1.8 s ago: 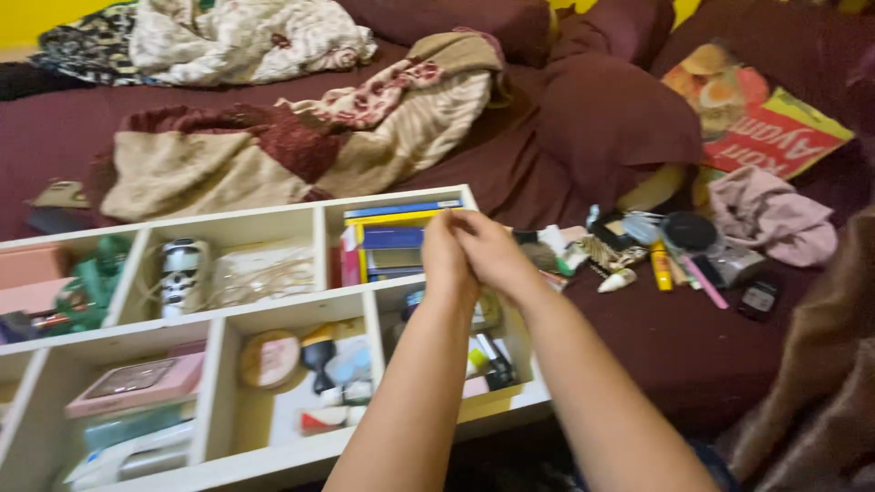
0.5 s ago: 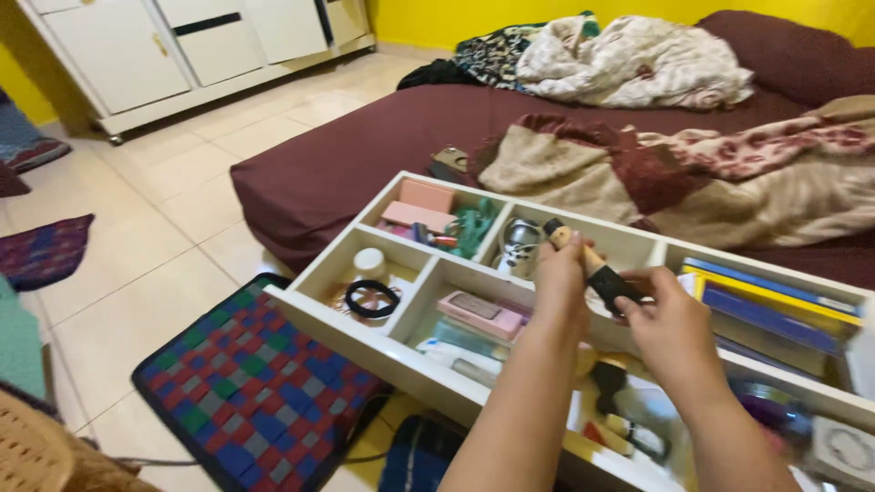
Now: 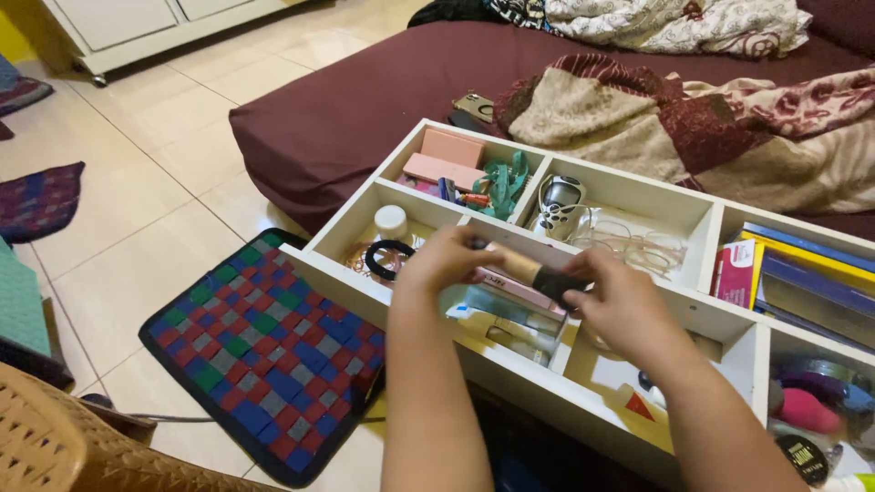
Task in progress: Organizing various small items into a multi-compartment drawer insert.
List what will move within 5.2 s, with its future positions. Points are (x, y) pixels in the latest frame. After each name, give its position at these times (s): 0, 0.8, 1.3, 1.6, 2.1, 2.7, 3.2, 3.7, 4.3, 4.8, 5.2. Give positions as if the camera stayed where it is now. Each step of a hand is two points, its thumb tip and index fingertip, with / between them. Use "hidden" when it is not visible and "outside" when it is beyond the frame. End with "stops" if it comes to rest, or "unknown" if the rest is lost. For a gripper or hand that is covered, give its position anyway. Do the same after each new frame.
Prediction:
beige foundation tube with black cap: (526, 269) (468, 308) stops
brown mesh hairnet: outside outside outside outside outside (721, 341) (588, 228) (591, 214) (600, 213) stops
left hand: (500, 253)/(491, 248) (829, 333)/(810, 294) outside outside outside (739, 317)/(720, 330) (579, 222)/(572, 212) (587, 226)/(576, 222) (835, 380)/(837, 347) outside/(866, 385) outside
right hand: (568, 296)/(568, 273) (767, 393)/(770, 341) outside outside outside (734, 364)/(745, 355) (645, 318)/(649, 303) (620, 327)/(622, 315) outside/(864, 358) outside outside

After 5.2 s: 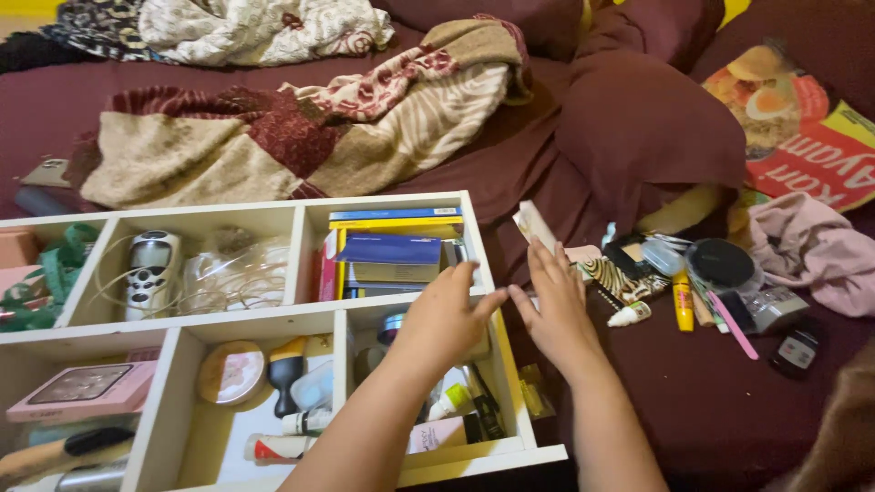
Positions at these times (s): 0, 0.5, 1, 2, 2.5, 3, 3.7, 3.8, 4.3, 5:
white paper note: (535, 227) (479, 250) (480, 295) (480, 299) (473, 303) (465, 286) (449, 279) (449, 281) (455, 299) outside
left hand: (503, 294)/(474, 266) (455, 250)/(470, 260) (431, 285)/(443, 286) (412, 282)/(423, 289) (403, 274)/(407, 274) (396, 267)/(402, 262) (386, 274)/(391, 242) (378, 269)/(389, 243) (404, 283)/(399, 278) outside
right hand: (511, 288)/(530, 245) (476, 342)/(460, 298) (500, 297)/(539, 231) (506, 296)/(502, 278) (499, 298)/(496, 282) (494, 312)/(485, 301) (453, 347)/(448, 330) (450, 349)/(444, 335) (485, 306)/(494, 303) outside

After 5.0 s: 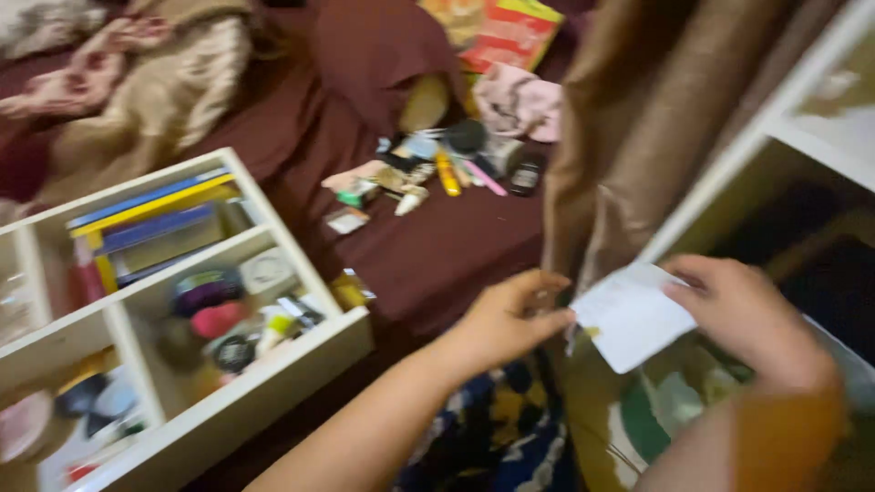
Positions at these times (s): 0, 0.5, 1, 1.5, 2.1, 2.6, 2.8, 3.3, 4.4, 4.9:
small white bottle with green cap: (410, 201) (410, 201) (406, 213) (83, 448) outside stops
small clear plastic case: (346, 220) (346, 220) (346, 220) (346, 220) (346, 220) (346, 220) (354, 234) (251, 240) (86, 324) (223, 267)
left hand: (569, 319)/(564, 287) (541, 287)/(529, 262) (134, 324)/(142, 297) outside (155, 340)/(144, 311) (271, 247)/(277, 226) (272, 241)/(277, 224) (258, 260)/(262, 251) (128, 308)/(135, 325) (251, 274)/(247, 276)
right hand: (664, 286)/(666, 274) (582, 314)/(571, 300) (409, 210)/(407, 204) (82, 477)/(80, 430) (201, 376)/(184, 356) (379, 251)/(364, 221) (375, 245)/(368, 226) (283, 264)/(278, 236) (163, 324)/(168, 315) (263, 265)/(277, 261)

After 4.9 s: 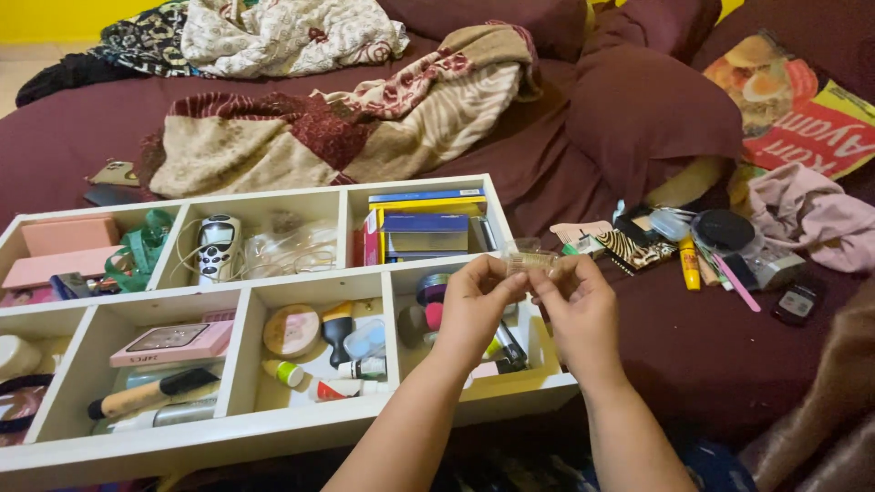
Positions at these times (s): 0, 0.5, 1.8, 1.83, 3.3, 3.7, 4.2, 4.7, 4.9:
small clear plastic case: (528, 265) (701, 337) (269, 285) (252, 284) hidden hidden hidden hidden hidden
small green and white box: (581, 247) (581, 247) hidden hidden (597, 252) (616, 237) (508, 234) (336, 236) (323, 219)
left hand: (525, 277)/(517, 276) (665, 359)/(665, 342) (296, 287)/(286, 268) (281, 288)/(271, 269) (571, 266)/(553, 256) (574, 252)/(556, 231) (500, 230)/(485, 223) (327, 233)/(316, 229) (312, 219)/(306, 219)
right hand: (536, 273)/(547, 276) (701, 354)/(707, 324) (300, 312)/(285, 279) (283, 317)/(265, 282) (579, 263)/(588, 240) (609, 234)/(616, 221) (579, 249)/(570, 210) (578, 202)/(564, 185) (581, 245)/(570, 218)

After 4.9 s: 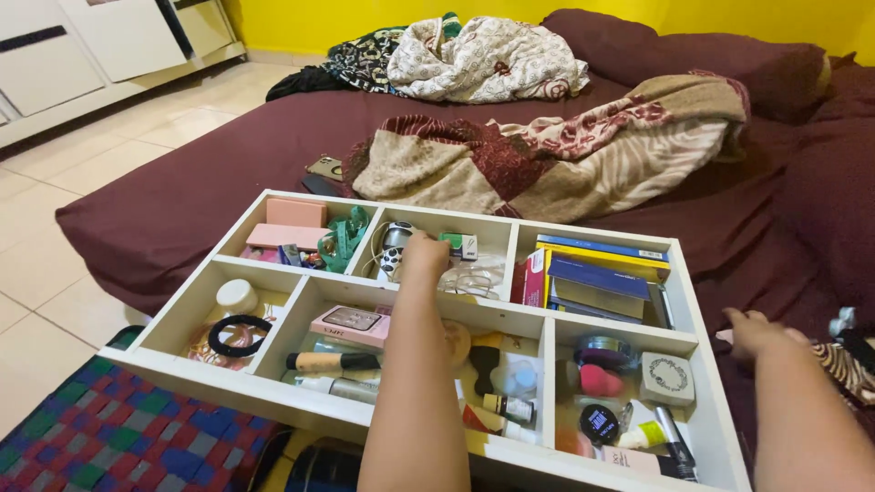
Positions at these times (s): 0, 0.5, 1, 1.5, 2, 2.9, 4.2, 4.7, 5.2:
small green and white box: (458, 246) (437, 244) (325, 223) (332, 206) (333, 211) (336, 221) stops
flat pale pink packet: (726, 335) (532, 276) (319, 210) (333, 211) (355, 187) (651, 256) hidden hidden hidden
zebra-print pouch: (845, 372) (845, 372) (845, 372) (845, 372) (845, 372) (845, 372) (851, 377) (751, 328) (638, 265)
small black case: (854, 364) (854, 364) (854, 364) (854, 364) (854, 364) (854, 364) hidden (757, 330) (627, 283)
left hand: (446, 244)/(440, 242) (421, 245)/(420, 243) (312, 220)/(312, 223) (334, 211)/(331, 198) (342, 215)/(342, 202) (646, 324)/(636, 268) (734, 447)/(722, 407) (744, 310)/(711, 307) (616, 244)/(649, 276)
right hand: (738, 342)/(727, 306) (616, 198)/(615, 193) (365, 233)/(348, 218) (369, 238)/(365, 205) (404, 216)/(393, 200) (649, 278)/(641, 267) (801, 394)/(814, 341) (736, 353)/(766, 307) (644, 342)/(623, 295)

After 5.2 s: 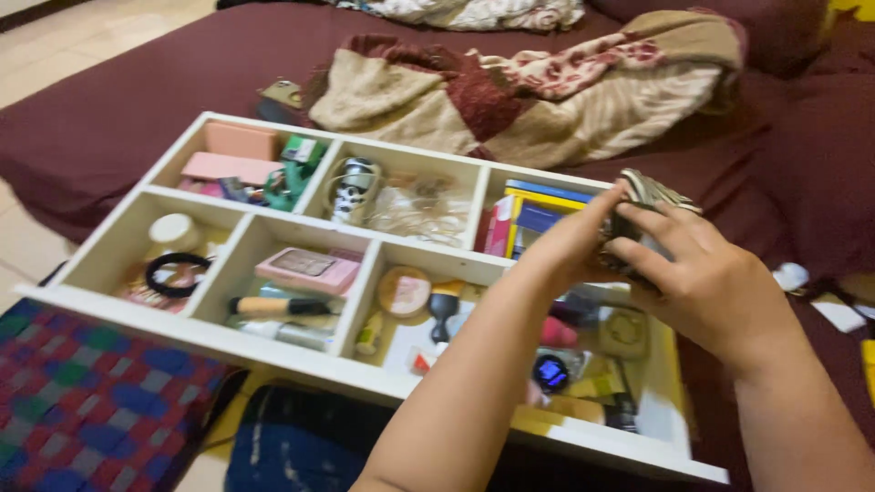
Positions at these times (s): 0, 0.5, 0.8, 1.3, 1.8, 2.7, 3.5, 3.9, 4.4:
zebra-print pouch: (648, 205) (233, 200) (165, 208) (156, 197) (192, 204) (152, 136) (223, 163) (239, 166) (245, 167)
small black case: (629, 227) (283, 199) (178, 190) (177, 188) (201, 203) (169, 152) (252, 166) (253, 159) hidden
left hand: (620, 185)/(649, 221) (292, 198)/(297, 190) (193, 197)/(167, 194) (191, 183)/(165, 192) (224, 197)/(211, 204) (185, 134)/(171, 132) (248, 181)/(250, 178) (247, 184)/(251, 178) (260, 185)/(238, 170)
right hand: (640, 288)/(626, 238) (326, 227)/(304, 197) (221, 213)/(210, 181) (196, 220)/(204, 188) (243, 233)/(226, 195) (209, 180)/(181, 133) (271, 192)/(272, 162) (277, 194)/(275, 163) (309, 174)/(315, 158)

